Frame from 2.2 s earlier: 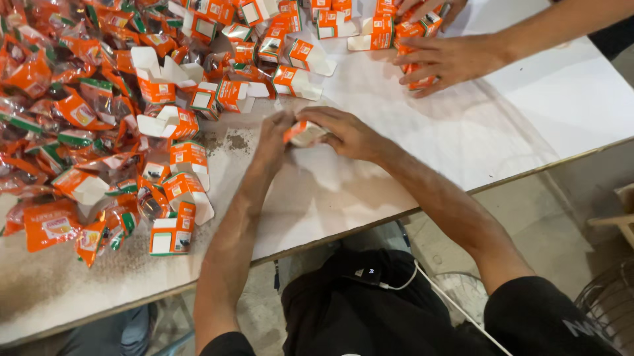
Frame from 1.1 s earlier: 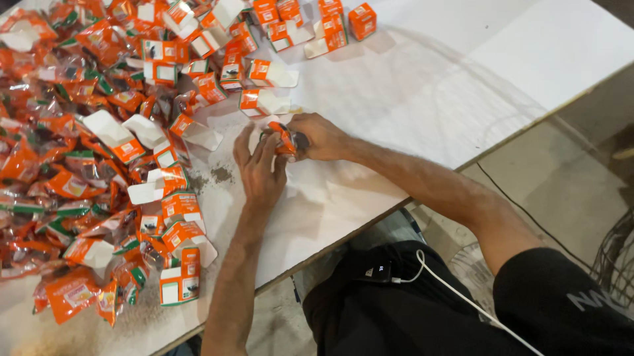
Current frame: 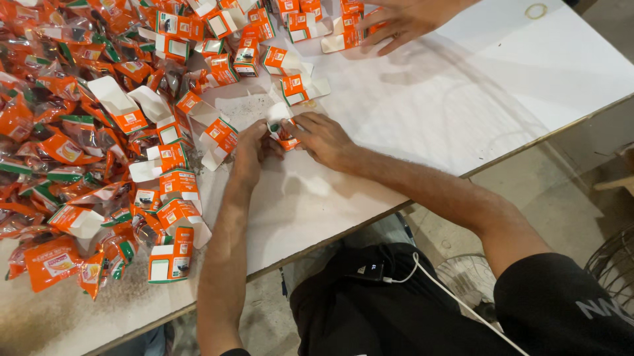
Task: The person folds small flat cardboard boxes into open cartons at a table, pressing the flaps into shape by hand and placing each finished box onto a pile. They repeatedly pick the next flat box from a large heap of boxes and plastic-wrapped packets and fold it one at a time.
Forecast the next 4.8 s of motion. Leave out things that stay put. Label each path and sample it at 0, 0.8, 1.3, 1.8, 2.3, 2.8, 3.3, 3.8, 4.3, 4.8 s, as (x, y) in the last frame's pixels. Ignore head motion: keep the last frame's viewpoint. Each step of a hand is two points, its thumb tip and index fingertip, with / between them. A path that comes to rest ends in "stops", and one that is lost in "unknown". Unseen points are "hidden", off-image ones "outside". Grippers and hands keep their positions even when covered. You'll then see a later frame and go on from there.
small orange carton: (284, 133) (301, 130) (356, 69) hidden hidden hidden hidden hidden hidden hidden
small orange carton: (298, 89) (298, 89) (298, 89) (309, 90) (296, 112) (307, 117) (295, 116) (296, 120) (303, 116) (306, 119)
orange plastic-wrapped packet: hidden hidden hidden hidden (213, 66) (299, 116) (293, 116) hidden hidden hidden
left hand: (269, 128)/(278, 132) (295, 136)/(291, 128) (298, 109)/(282, 81) (240, 87)/(219, 44) (222, 70)/(203, 57) (297, 124)/(294, 110) (293, 120)/(289, 118) (288, 113)/(290, 118) (297, 130)/(296, 116) (297, 136)/(297, 129)
right hand: (302, 147)/(284, 121) (297, 146)/(301, 118) (336, 96)/(339, 63) (303, 114)/(314, 88) (298, 136)/(302, 114) (301, 139)/(300, 106) (303, 134)/(303, 103) (311, 134)/(296, 113) (302, 134)/(302, 101) (301, 139)/(299, 108)

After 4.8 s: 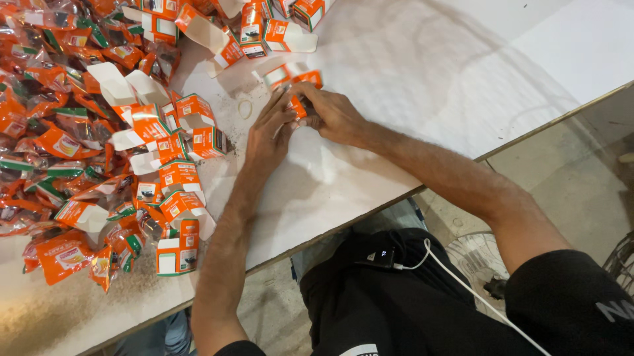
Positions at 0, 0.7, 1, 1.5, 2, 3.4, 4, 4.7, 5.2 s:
small orange carton: (301, 107) (347, 35) (347, 35) (347, 35) (347, 35) (347, 35) (347, 35) hidden hidden
small orange carton: (210, 141) (218, 122) (285, 122) (282, 131) (293, 132) (306, 130) (302, 130) (308, 131) (316, 130)
small orange carton: (177, 251) (177, 251) (164, 265) (223, 163) (209, 169) stops
small orange carton: (183, 208) (183, 208) (183, 208) (207, 144) (214, 138) stops
small orange carton: (179, 176) (179, 176) (179, 176) (188, 126) stops
orange plastic-wrapped packet: hidden hidden hidden hidden (183, 153) (295, 126) (298, 130) hidden hidden
left hand: (293, 123)/(293, 115) (242, 139)/(229, 118) (238, 210)/(190, 197) (205, 155)/(178, 133) (191, 163)/(155, 142) (296, 124)/(280, 119) (287, 125)/(292, 126) (308, 139)/(304, 128) (305, 143)/(304, 135)
right hand: (298, 126)/(293, 92) (292, 121)/(290, 67) (289, 144)/(283, 100) (287, 153)/(282, 109) (302, 150)/(289, 116) (311, 151)/(303, 110) (311, 149)/(302, 123) (308, 147)/(315, 114) (311, 149)/(316, 118)

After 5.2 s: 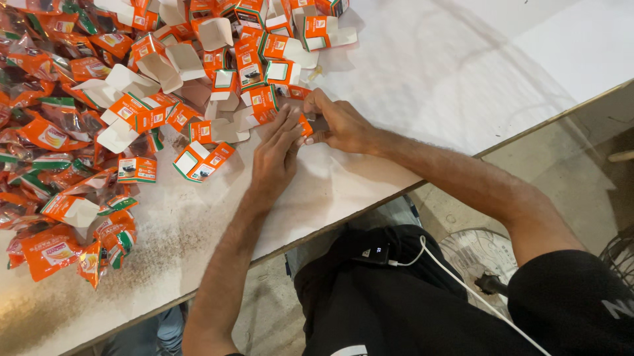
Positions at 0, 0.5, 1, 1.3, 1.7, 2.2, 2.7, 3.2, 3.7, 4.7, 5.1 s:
small orange carton: (310, 124) (302, 109) (360, 21) (360, 21) hidden hidden hidden hidden hidden hidden hidden
small orange carton: (262, 102) (262, 102) (296, 122) (289, 115) (287, 118) (299, 130) (304, 130) (298, 126) (296, 129) (304, 131) (305, 129)
orange plastic-wrapped packet: hidden hidden hidden hidden (171, 121) (265, 145) (297, 131) (289, 122) (290, 124) hidden hidden
left hand: (299, 137)/(297, 129) (293, 131)/(286, 112) (253, 146)/(254, 134) (146, 185)/(90, 181) (194, 137)/(182, 128) (281, 152)/(260, 144) (289, 128)/(285, 116) (295, 109)/(285, 96) (300, 123)/(285, 109) (300, 143)/(298, 123) (299, 142)/(295, 135)
right hand: (304, 143)/(311, 111) (316, 121)/(306, 105) (299, 132)/(292, 101) (296, 131)/(288, 97) (293, 141)/(294, 102) (305, 152)/(302, 120) (303, 152)/(297, 116) (303, 150)/(297, 112) (305, 149)/(299, 114) (305, 147)/(307, 108) (301, 152)/(306, 108)

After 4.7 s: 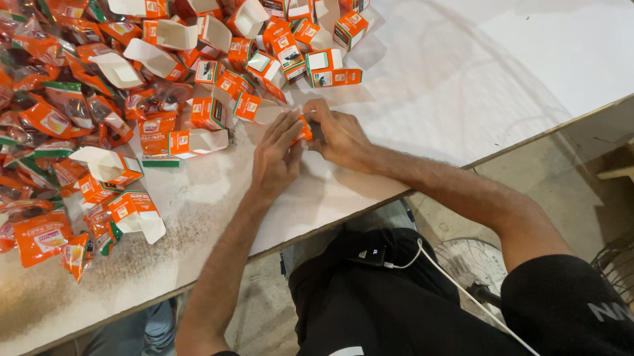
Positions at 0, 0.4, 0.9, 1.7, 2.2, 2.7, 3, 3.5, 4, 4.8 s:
small orange carton: (305, 131) (306, 129) (334, 106) hidden hidden hidden hidden hidden hidden hidden
orange plastic-wrapped packet: hidden hidden hidden (173, 93) (156, 72) (303, 135) (306, 130) (296, 129) (301, 130) hidden
left hand: (301, 143)/(300, 122) (300, 141)/(297, 134) (305, 113)/(305, 96) (179, 95)/(173, 75) (170, 68)/(149, 55) (301, 149)/(299, 126) (302, 131)/(300, 122) (299, 130)/(288, 118) (298, 127)/(296, 112) (298, 150)/(304, 139)
right hand: (305, 147)/(309, 109) (302, 151)/(308, 109) (332, 111)/(332, 93) (303, 150)/(296, 116) (314, 150)/(310, 116) (312, 151)/(307, 111) (310, 152)/(308, 110) (318, 148)/(295, 116) (316, 150)/(311, 130) (313, 149)/(304, 119)

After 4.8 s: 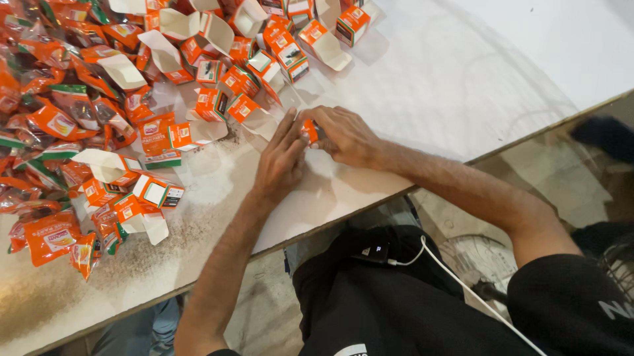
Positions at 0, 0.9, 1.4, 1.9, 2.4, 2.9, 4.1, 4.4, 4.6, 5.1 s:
small orange carton: (312, 132) outside stops
small orange carton: (245, 110) (296, 132) (304, 127) (312, 130) (297, 128) (300, 128) (337, 74) (391, 21) stops
small orange carton: (240, 83) (240, 83) (240, 83) (240, 83) (240, 83) (240, 83) (240, 83) (250, 87) (301, 120) (295, 120)
orange plastic-wrapped packet: (158, 140) (157, 132) (148, 120) (305, 131) (295, 123) (297, 125) hidden hidden hidden hidden
left hand: (300, 148)/(305, 137) (169, 123)/(150, 123) (147, 121)/(132, 101) (301, 144)/(298, 119) (298, 124)/(293, 115) (288, 119)/(282, 121) (257, 108)/(250, 83) (255, 89)/(251, 78) (279, 134)/(296, 111) (195, 101)/(180, 92)
right hand: (314, 147)/(305, 117) (303, 149)/(296, 112) (306, 146)/(303, 109) (309, 146)/(300, 114) (304, 148)/(303, 111) (308, 147)/(300, 119) (327, 105)/(328, 75) (305, 135)/(303, 99) (302, 130)/(292, 101) (303, 143)/(299, 108)

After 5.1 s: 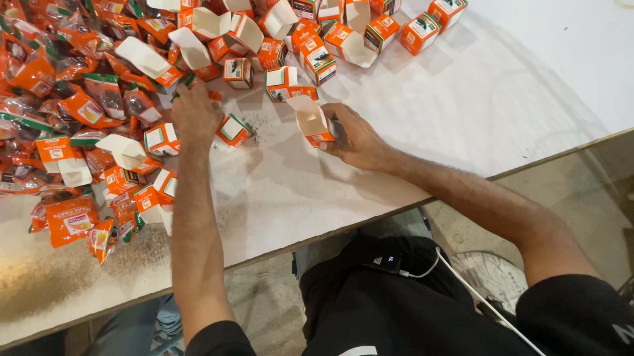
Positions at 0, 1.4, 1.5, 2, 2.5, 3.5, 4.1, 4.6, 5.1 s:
small orange carton: (316, 125) (325, 126) (319, 124) (317, 126) (329, 132) (332, 122) (442, 13) stops
small orange carton: (284, 84) (284, 84) (284, 84) (284, 84) (284, 84) (284, 84) (293, 83) (320, 112) (319, 114)
orange plastic-wrapped packet: (193, 89) (315, 126) (314, 125) (314, 125) hidden hidden hidden hidden hidden
left hand: (217, 99)/(203, 89) (317, 121)/(306, 103) (319, 118)/(312, 104) (298, 112)/(309, 121) (319, 134)/(319, 117) (318, 145)/(318, 131) (291, 102)/(274, 72) (186, 96)/(170, 83) (205, 92)/(189, 68)
right hand: (321, 147)/(320, 113) (321, 151)/(326, 114) (322, 150)/(324, 118) (330, 146)/(319, 117) (330, 147)/(331, 118) (326, 142)/(322, 102) (351, 106)/(348, 81) (330, 132)/(325, 95) (329, 138)/(323, 101)

